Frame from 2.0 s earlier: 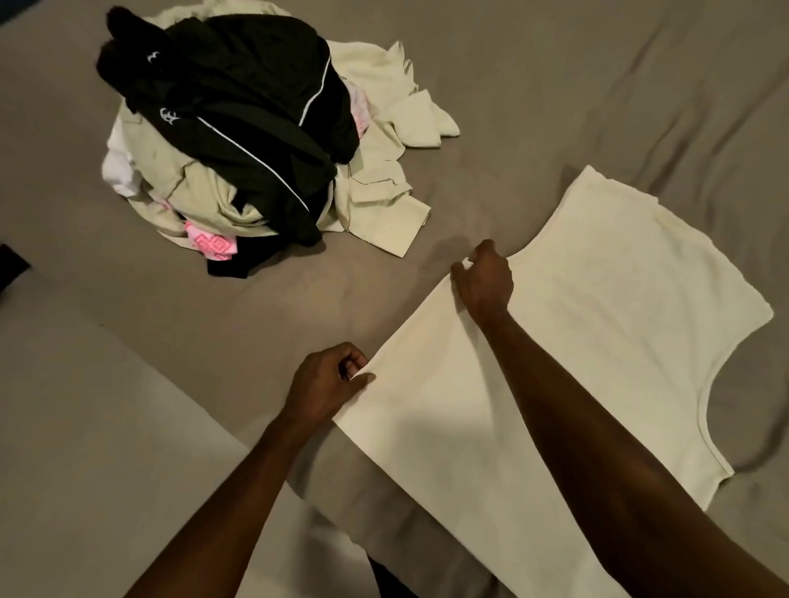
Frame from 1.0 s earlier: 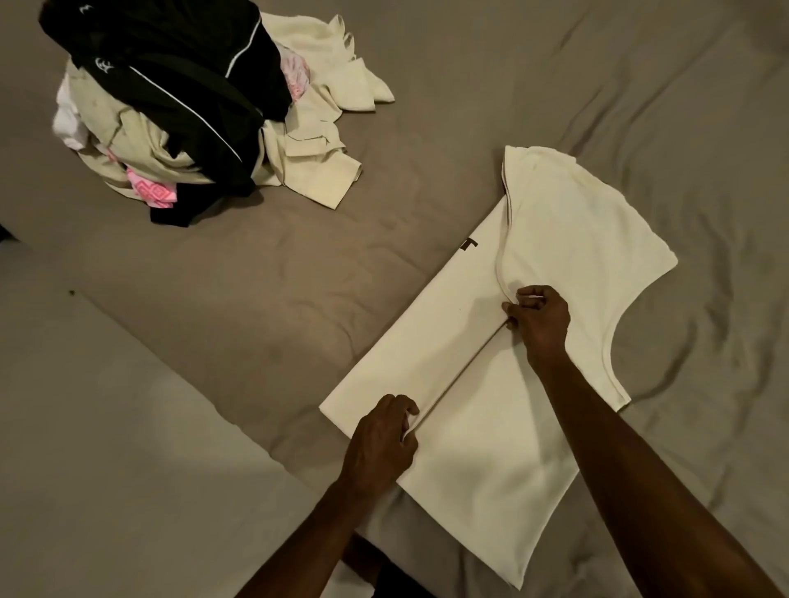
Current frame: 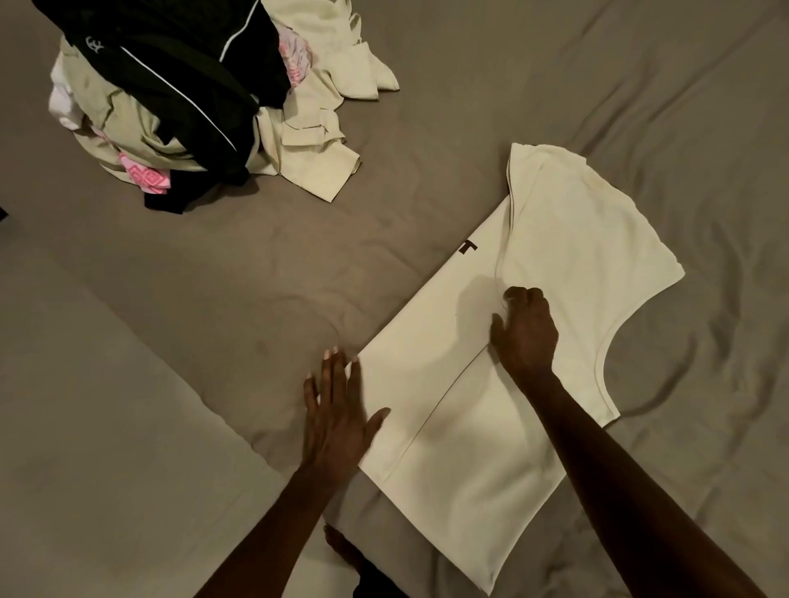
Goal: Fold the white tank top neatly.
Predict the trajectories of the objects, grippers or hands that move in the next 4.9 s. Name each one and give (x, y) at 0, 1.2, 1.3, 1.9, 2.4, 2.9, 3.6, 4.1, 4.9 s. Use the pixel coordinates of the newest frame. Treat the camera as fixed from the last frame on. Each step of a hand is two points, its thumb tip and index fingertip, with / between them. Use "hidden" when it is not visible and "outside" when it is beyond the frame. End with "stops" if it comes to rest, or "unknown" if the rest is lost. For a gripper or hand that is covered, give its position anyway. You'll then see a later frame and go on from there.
white tank top: (499, 351) (513, 329) (518, 325) (516, 326) (515, 353) (502, 363) (492, 356) (485, 348) (478, 351)
left hand: (385, 404)/(347, 360) (543, 171)/(534, 155) (565, 173)/(564, 154) (564, 203)/(568, 187) (531, 412)/(528, 411) outside/(492, 593) (377, 465)/(380, 463) (376, 457)/(365, 462) (422, 426)/(395, 400)
right hand: (500, 321)/(511, 303) (501, 253)/(514, 258) (504, 251)/(514, 256) (514, 254)/(515, 259) (617, 370)/(621, 366) (606, 414)/(612, 420) (548, 326)/(559, 324) (516, 326)/(524, 318) (481, 365)/(483, 329)

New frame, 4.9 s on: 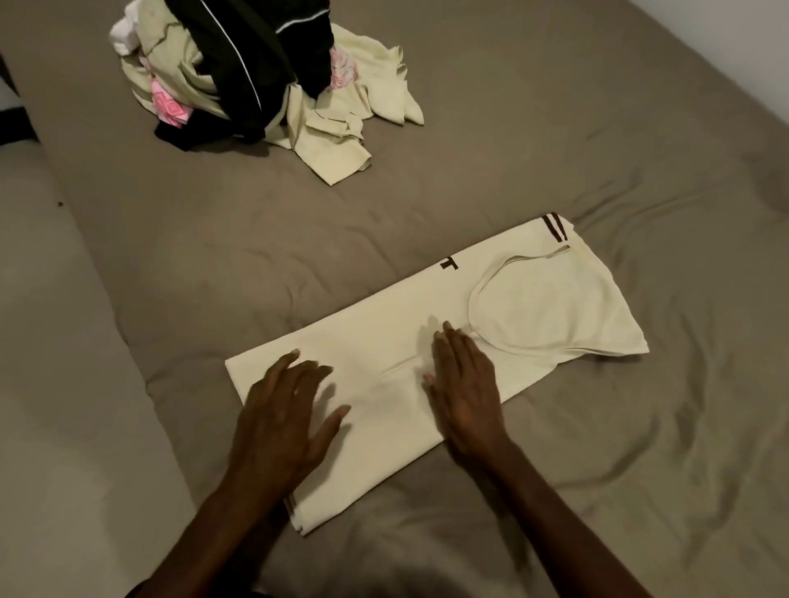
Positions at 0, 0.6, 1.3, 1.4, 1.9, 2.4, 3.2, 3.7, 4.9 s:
white tank top: (432, 358) (450, 356) (450, 367) (452, 365) (454, 362) (459, 362) (482, 371) (482, 371) (526, 356)
left hand: (346, 406)/(326, 372) (446, 419)/(425, 361) (553, 346)/(539, 347) (570, 355)/(548, 346) (570, 340)/(545, 333) (562, 338)/(520, 346) (499, 368)/(491, 328) (394, 379)/(356, 349) (392, 294)/(390, 298)
right hand: (431, 372)/(443, 335) (579, 373)/(577, 338) (634, 311)/(634, 299) (635, 305)/(629, 290) (612, 303)/(618, 300) (604, 297)/(606, 298) (570, 332)/(584, 313) (511, 389)/(537, 351) (460, 396)/(461, 399)

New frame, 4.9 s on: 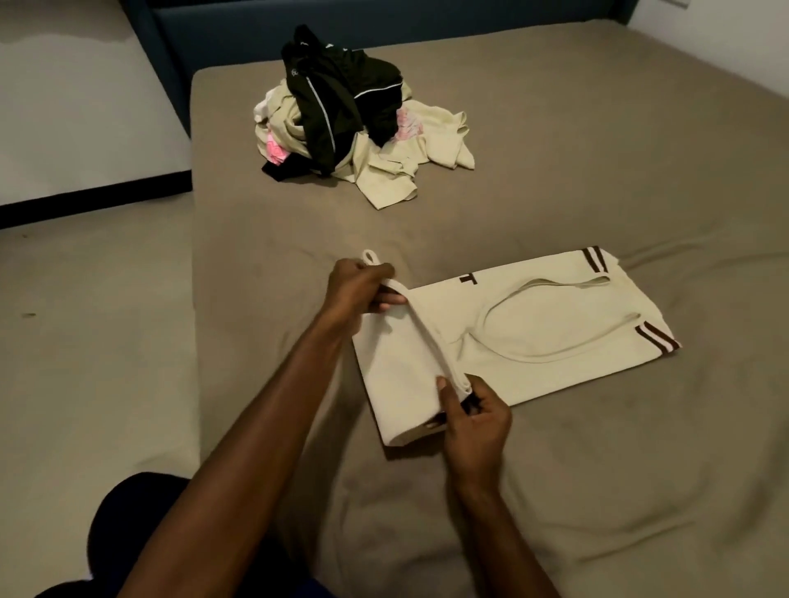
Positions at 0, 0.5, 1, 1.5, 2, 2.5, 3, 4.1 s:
white tank top: (505, 342) (524, 336) (519, 338) (516, 336) (515, 336) (519, 334) (519, 335) (410, 364)
left hand: (391, 277)/(388, 279) (453, 308)/(444, 295) (451, 352)/(414, 307) (461, 362)/(423, 308) (463, 372)/(440, 315) (473, 359)/(445, 309) (453, 355)/(433, 311) (301, 343)/(306, 329)
right hand: (440, 380)/(441, 383) (509, 368)/(505, 372) (487, 340)/(489, 348) (499, 363)/(495, 336) (501, 358)/(504, 335) (512, 360)/(521, 336) (452, 342)/(465, 311) (326, 356)/(341, 332)

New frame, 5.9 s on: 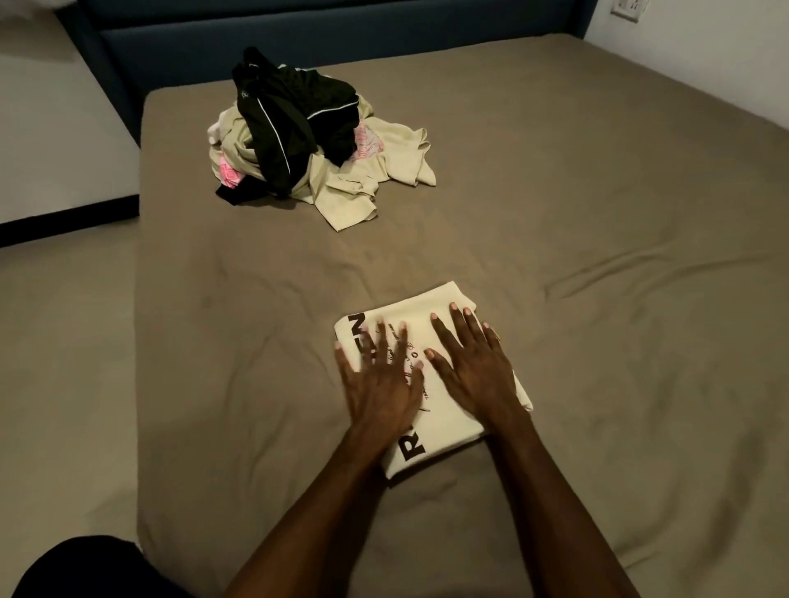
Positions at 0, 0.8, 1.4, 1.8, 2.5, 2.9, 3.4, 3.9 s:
white tank top: (432, 376) (430, 377) (435, 320) (352, 376) (357, 372) (363, 370) (364, 368) (308, 330)
left hand: (417, 363)/(400, 328) (378, 376)/(352, 336) (361, 271)/(404, 264) (251, 386)/(280, 395) (291, 384)/(277, 376) (304, 406)/(330, 375) (298, 361)/(295, 377) (233, 324)/(237, 301)
right hand: (428, 345)/(436, 309) (461, 334)/(470, 335) (408, 273)/(387, 241) (336, 356)/(328, 335) (403, 351)/(423, 337) (421, 347)/(427, 338) (407, 346)/(402, 344) (349, 319)/(339, 289)

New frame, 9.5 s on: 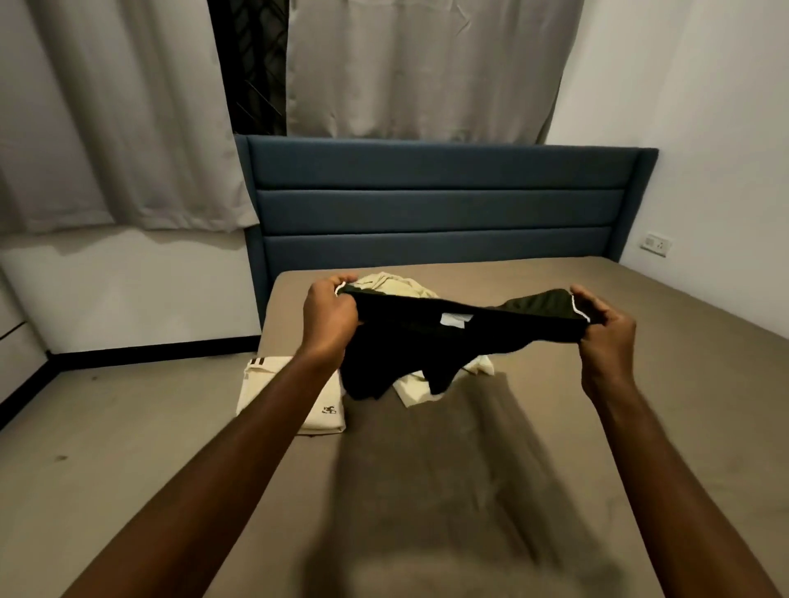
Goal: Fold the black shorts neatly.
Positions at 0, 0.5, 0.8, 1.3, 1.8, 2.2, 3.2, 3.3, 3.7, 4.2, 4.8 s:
black shorts with white piping: (438, 339) (460, 554) (467, 591) (463, 565) (488, 353) (560, 466) outside outside (536, 590) (540, 339) outside
left hand: (345, 301)/(355, 276) outside outside outside (399, 291)/(412, 274) (403, 483)/(412, 448) outside outside outside (428, 272)/(455, 265) outside
right hand: (573, 329)/(573, 293) outside outside outside (646, 304)/(628, 289) (751, 555)/(746, 478) outside outside outside (706, 314)/(692, 276) outside

